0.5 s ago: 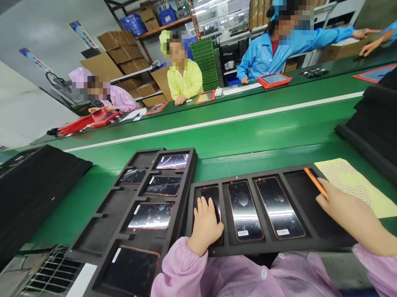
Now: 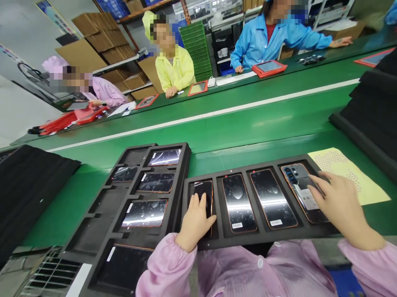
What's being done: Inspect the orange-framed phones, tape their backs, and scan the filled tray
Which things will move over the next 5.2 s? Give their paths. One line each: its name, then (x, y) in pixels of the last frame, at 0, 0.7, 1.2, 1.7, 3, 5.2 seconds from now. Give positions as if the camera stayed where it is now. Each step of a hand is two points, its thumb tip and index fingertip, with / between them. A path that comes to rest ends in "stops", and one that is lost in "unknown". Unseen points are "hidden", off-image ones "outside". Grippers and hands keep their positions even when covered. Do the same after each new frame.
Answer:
left hand: (207, 216)/(203, 194) (197, 206)/(196, 190) (233, 191)/(225, 185) (233, 190)/(225, 185) (232, 189)/(219, 172) (227, 234)/(218, 214)
right hand: (305, 185)/(301, 180) (266, 189)/(270, 179) (276, 194)/(274, 185) (351, 199)/(345, 195) (349, 199)/(342, 196) unknown

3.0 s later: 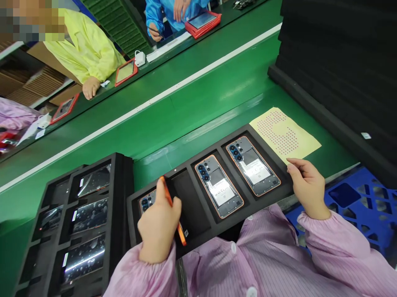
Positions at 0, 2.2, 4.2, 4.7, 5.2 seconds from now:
orange-framed phone: (174, 211) (194, 205) stops
left hand: (172, 197)/(156, 181) (175, 249)/(166, 228) (177, 241)/(169, 222) unknown

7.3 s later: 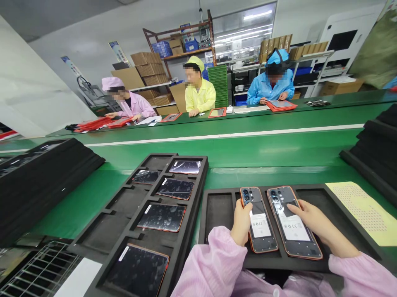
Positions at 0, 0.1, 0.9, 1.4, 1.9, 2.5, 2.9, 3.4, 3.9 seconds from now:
orange-framed phone: (293, 221) (296, 215) (258, 214) (269, 234) (266, 234) (269, 225) (261, 222) stops
orange-framed phone: (294, 230) (294, 224) (260, 222) (271, 248) (268, 249) (264, 227) (258, 223) stops
orange-framed phone: (259, 219) (257, 217) (262, 228) (274, 252) (272, 254) (261, 225) (255, 220) stops
orange-framed phone: (259, 228) (256, 225) (264, 239) (278, 272) (274, 274) (255, 229) (251, 226) (253, 229) (254, 229)
left hand: (252, 203)/(249, 202) (251, 200)/(247, 199) (265, 246)/(240, 195) (276, 270)/(255, 221) (275, 264)/(251, 223) (246, 194)/(255, 201) (246, 184)/(251, 186) (252, 182)/(257, 189) (251, 183)/(254, 184)
right hand: (286, 202)/(288, 207) (288, 199)/(284, 199) (256, 237)/(259, 203) (266, 246)/(266, 224) (260, 246)/(263, 227) (260, 239)/(256, 206) (260, 231)/(256, 210) (268, 223)/(259, 208) (269, 223)/(261, 205)

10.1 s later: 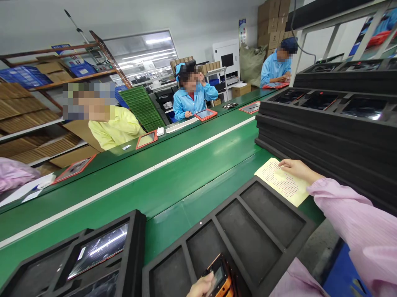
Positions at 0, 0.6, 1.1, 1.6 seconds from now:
orange-framed phone: hidden (215, 292) outside outside

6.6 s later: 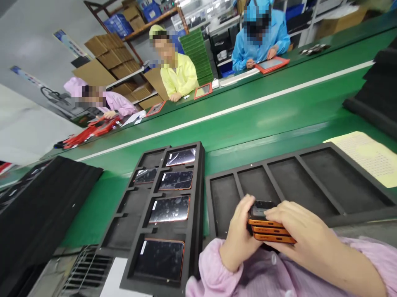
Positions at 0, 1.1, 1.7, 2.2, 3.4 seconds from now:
orange-framed phone: (267, 221) (289, 218) (269, 197) stops
orange-framed phone: (270, 230) (295, 228) (266, 199) stops
orange-framed phone: (274, 238) (300, 236) (263, 202) (261, 200) (259, 200)
left hand: (265, 231)/(252, 201) (273, 217)/(275, 206) (255, 189)/(262, 178) (251, 179)/(249, 167) (258, 184)/(249, 166)
right hand: (269, 227)/(265, 224) (296, 232)/(291, 217) (255, 166)/(250, 165) (255, 173)/(251, 169) (254, 181)/(248, 169)

